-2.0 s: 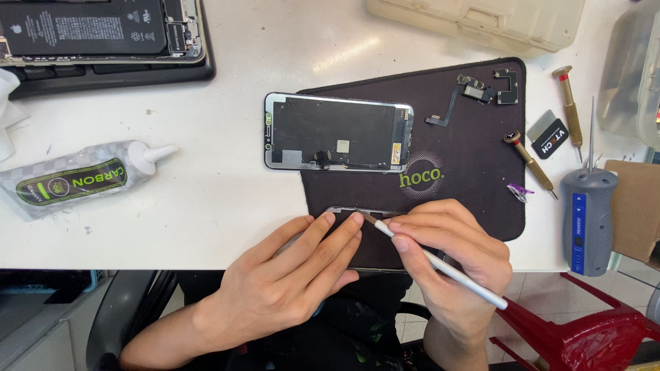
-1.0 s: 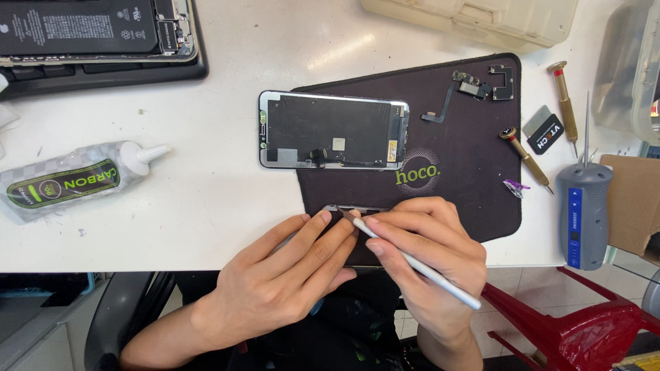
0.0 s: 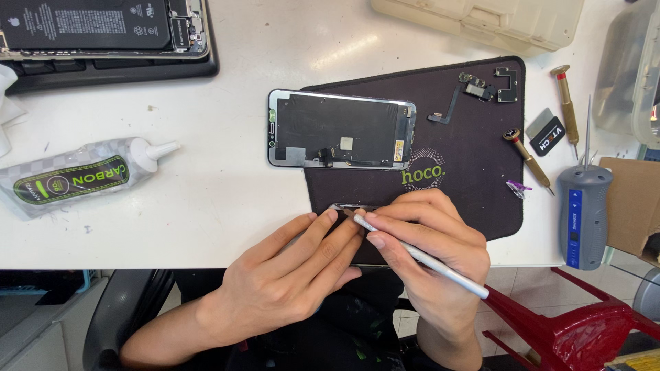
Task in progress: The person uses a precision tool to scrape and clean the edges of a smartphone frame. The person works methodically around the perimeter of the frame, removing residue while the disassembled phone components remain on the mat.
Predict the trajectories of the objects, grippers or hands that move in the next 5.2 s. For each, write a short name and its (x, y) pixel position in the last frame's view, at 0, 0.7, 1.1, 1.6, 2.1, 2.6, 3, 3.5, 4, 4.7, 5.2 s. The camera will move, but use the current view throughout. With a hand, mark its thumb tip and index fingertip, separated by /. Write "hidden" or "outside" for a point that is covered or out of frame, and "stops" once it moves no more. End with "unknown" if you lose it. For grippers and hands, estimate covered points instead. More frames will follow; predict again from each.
silver precision knife: (417, 254) (423, 239) (424, 243) (431, 242) (442, 238) (439, 237) (437, 238) (436, 242) (469, 272) (449, 269) (436, 280)
thin smartphone bezel frame: (392, 237) (391, 237) (392, 237) (387, 243) (389, 246) (391, 246) (391, 246) (393, 246) (395, 239) (387, 261) (383, 258)
left hand: (358, 269)/(356, 228) (357, 270)/(356, 231) (360, 273)/(358, 238) (336, 227)/(328, 209) (312, 226)/(318, 207) (333, 231)/(314, 222) (364, 209)/(347, 209) (344, 269)/(337, 233) (334, 271)/(342, 254) (346, 257)/(372, 224) (358, 264)/(381, 212)
right hand: (369, 234)/(373, 215) (378, 231)/(377, 207) (381, 240)/(385, 212) (390, 236)/(392, 209) (404, 232)/(405, 210) (402, 231)/(402, 209) (399, 228)/(400, 207) (397, 232)/(402, 207) (430, 254)/(432, 222) (419, 262)/(426, 238) (410, 254)/(422, 241)

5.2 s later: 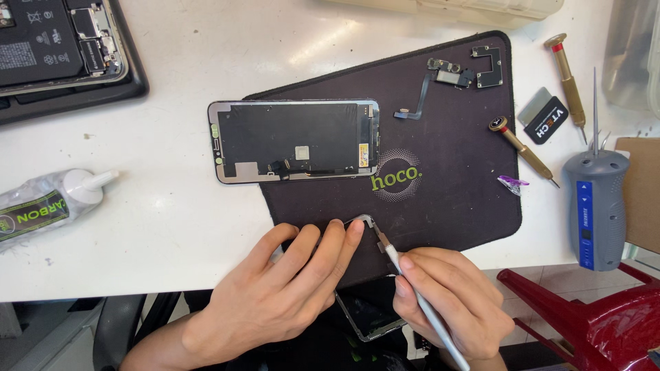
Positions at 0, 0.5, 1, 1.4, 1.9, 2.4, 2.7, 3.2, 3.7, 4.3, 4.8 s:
silver precision knife: (421, 300) (420, 296) (420, 295) (419, 293) (427, 285) (428, 289) (427, 289) (421, 292) (430, 288) stops
right hand: (392, 270)/(405, 255) (392, 268)/(404, 255) (392, 266)/(404, 252) (393, 264)/(404, 253) (395, 257)/(404, 245) (400, 261)/(408, 249) (398, 258)/(407, 246) stops

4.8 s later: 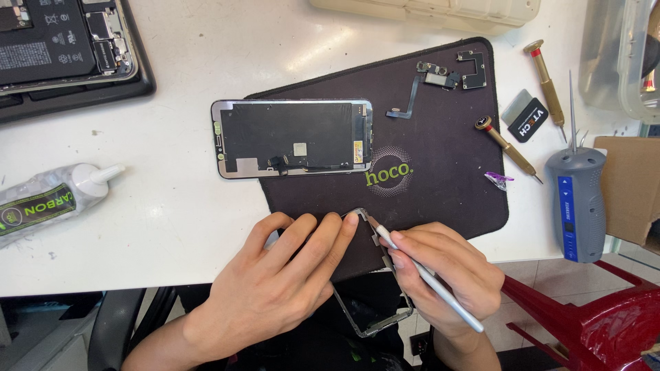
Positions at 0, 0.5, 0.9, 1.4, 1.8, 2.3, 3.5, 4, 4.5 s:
silver precision knife: (424, 273) (433, 262) (430, 266) (430, 266) (426, 277) (425, 276) (417, 276) (422, 275) (421, 268)

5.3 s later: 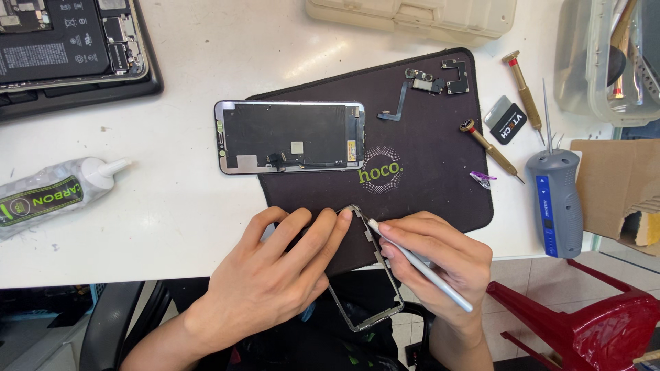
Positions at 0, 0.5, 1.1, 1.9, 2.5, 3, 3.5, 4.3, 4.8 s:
silver precision knife: (415, 260) (417, 260) (433, 242) (423, 254) (435, 228) (403, 219) (379, 213) (397, 213) (383, 205)
left hand: (321, 271)/(343, 214) (321, 269)/(344, 215) (322, 270)/(344, 214) (322, 271)/(344, 214) (323, 269)/(342, 219) (323, 265)/(338, 223) (323, 273)/(337, 226) (349, 323)/(333, 238) (343, 320)/(331, 239)
right hand: (385, 242)/(388, 224) (385, 242)/(389, 225) (399, 237)/(392, 216) (387, 244)/(388, 222) (398, 232)/(389, 210) (362, 226)/(374, 199) (378, 213)/(360, 197) (365, 218)/(368, 198) (372, 213)/(370, 195)

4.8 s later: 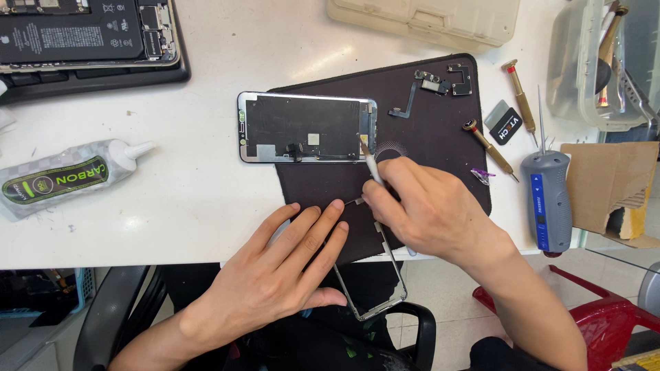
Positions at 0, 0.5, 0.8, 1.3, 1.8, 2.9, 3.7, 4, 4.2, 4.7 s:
silver precision knife: (387, 196) (444, 245) (437, 262) (428, 274) (424, 272) (433, 266) (424, 261) (426, 262) (405, 263) (418, 262)
thin smartphone bezel frame: (358, 259) (353, 287) (333, 288) (333, 278) (334, 276) (333, 277) (335, 277) stops
left hand: (348, 303)/(337, 227) (323, 266)/(330, 236) (332, 282)/(326, 234) (344, 301)/(334, 230) (345, 301)/(336, 231) (343, 303)/(335, 229) (345, 304)/(337, 228) (343, 298)/(332, 228) (344, 291)/(328, 224) (347, 297)/(329, 226)
right hand: (376, 204)/(375, 186) (428, 229)/(426, 204) (411, 248)/(413, 225) (399, 258)/(403, 243) (395, 258)/(397, 244) (395, 251)/(395, 233) (390, 250)/(389, 229) (394, 249)/(391, 231) (378, 253)/(377, 234) (387, 250)/(385, 233)

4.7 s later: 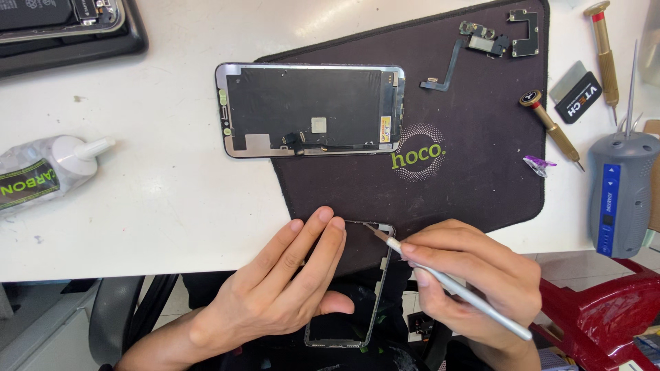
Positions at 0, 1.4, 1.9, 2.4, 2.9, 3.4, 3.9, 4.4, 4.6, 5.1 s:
silver precision knife: (449, 282) (438, 286) (418, 294) (427, 288) (416, 291) (410, 289) (426, 285) stops
thin smartphone bezel frame: (350, 285) (347, 291) (344, 291) (340, 293) stops
left hand: (359, 312)/(339, 225) (351, 300)/(340, 242) (349, 299)/(341, 241) (349, 297)/(340, 242) (348, 304)/(339, 242) stops
right hand: (409, 261)/(409, 243) (398, 264)/(399, 241) (382, 267)/(380, 245) (392, 264)/(391, 247) (385, 272)/(385, 259) (379, 268)/(375, 250) (392, 262)/(390, 248) stops

